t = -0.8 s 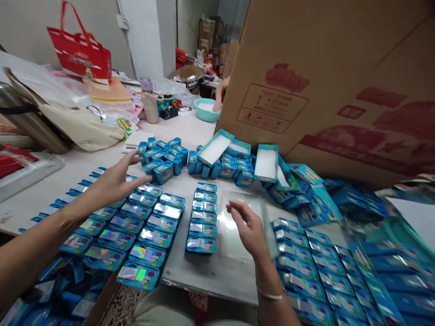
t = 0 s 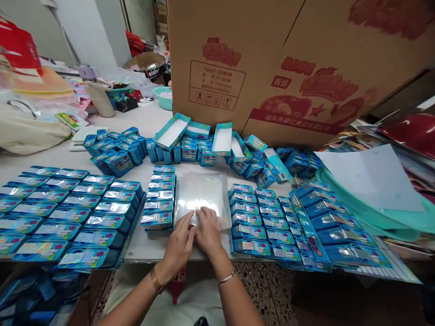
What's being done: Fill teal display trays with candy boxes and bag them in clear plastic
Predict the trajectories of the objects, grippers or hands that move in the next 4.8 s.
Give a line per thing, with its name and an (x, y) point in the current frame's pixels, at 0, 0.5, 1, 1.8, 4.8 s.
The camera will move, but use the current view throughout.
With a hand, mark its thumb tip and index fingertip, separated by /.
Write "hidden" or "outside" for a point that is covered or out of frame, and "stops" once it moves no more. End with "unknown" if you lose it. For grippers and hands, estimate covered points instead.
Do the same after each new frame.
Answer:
clear plastic bag: hidden hidden (205, 205) (205, 206) outside
left hand: (192, 228)/(194, 214) (193, 227)/(197, 213) (196, 219)/(201, 206) (195, 234)/(203, 233) unknown
right hand: (194, 224)/(194, 213) (197, 215)/(197, 219) (205, 207)/(206, 214) (212, 205)/(224, 189) (242, 267)/(238, 264)

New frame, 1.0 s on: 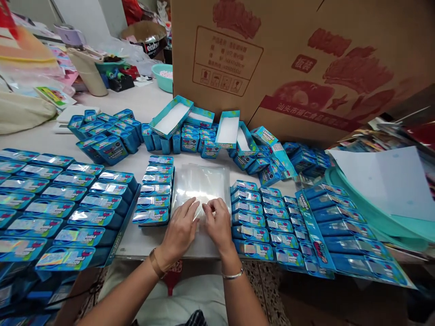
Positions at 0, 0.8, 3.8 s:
clear plastic bag: (206, 201) (206, 204) outside
left hand: (195, 215)/(201, 202) (194, 237)/(203, 237) unknown
right hand: (205, 203)/(206, 210) (214, 203)/(228, 185) (265, 319)/(252, 298)

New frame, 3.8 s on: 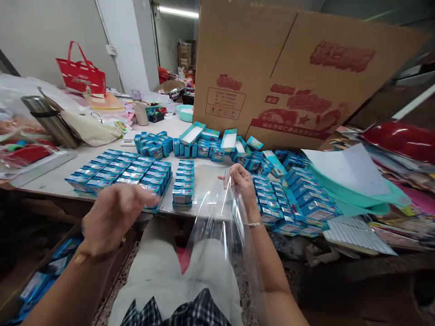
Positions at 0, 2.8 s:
clear plastic bag: (219, 249) (182, 266)
left hand: (121, 186)/(139, 206) (170, 207)/(173, 213)
right hand: (233, 168)/(233, 175) (197, 209)/(195, 219)

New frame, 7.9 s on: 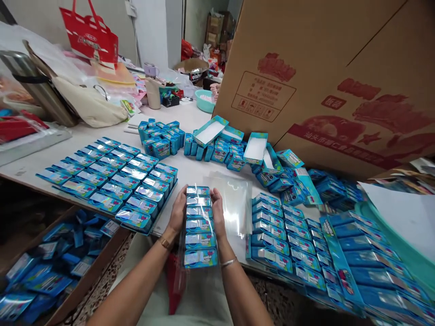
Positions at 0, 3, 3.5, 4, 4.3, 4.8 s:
teal tray of candy boxes: (200, 226) (25, 152) stops
teal tray of candy boxes: (148, 196) (148, 196) (148, 196) (162, 217) (171, 221) (171, 221)
clear plastic bag: (200, 237) (27, 158) stops
clear plastic bag: hidden hidden (225, 208) (235, 214) (219, 251) (191, 324)
right hand: (215, 200)/(212, 190) (213, 221)/(215, 223) (214, 216)/(216, 221) (229, 209)/(229, 218) (211, 282)/(213, 293) outside

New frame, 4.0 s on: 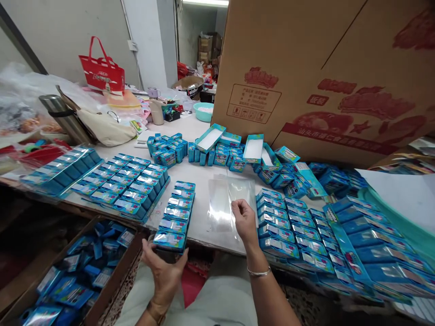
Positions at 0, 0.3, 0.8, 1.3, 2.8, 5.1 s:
teal tray of candy boxes: (175, 216) (184, 218) (184, 218) (184, 218) (184, 218) (195, 180)
clear plastic bag: (239, 206) (226, 233) (208, 285) (201, 296) outside (195, 161)
left hand: (186, 246)/(143, 237) (178, 258)/(153, 222) (201, 234)/(200, 220) (176, 294)/(193, 260) (165, 258)/(161, 260) unknown
right hand: (233, 202)/(235, 211) (222, 257)/(224, 266) outside/(219, 304) (229, 271)/(232, 256) outside (202, 167)/(204, 175)

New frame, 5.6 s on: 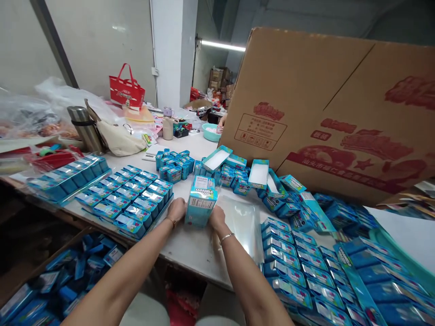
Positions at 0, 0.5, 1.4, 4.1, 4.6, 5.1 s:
teal tray of candy boxes: (201, 199) (196, 240) (199, 260) (91, 153) stops
teal tray of candy boxes: (145, 207) (145, 207) (145, 207) (145, 207) (145, 207) (166, 231)
clear plastic bag: (203, 188) (197, 244) (199, 270) (90, 156) stops
right hand: (208, 211)/(208, 212) (207, 215)/(205, 209) (214, 204)/(210, 215) (216, 228)/(220, 231) (231, 248)/(233, 252) (235, 241)/(234, 249)

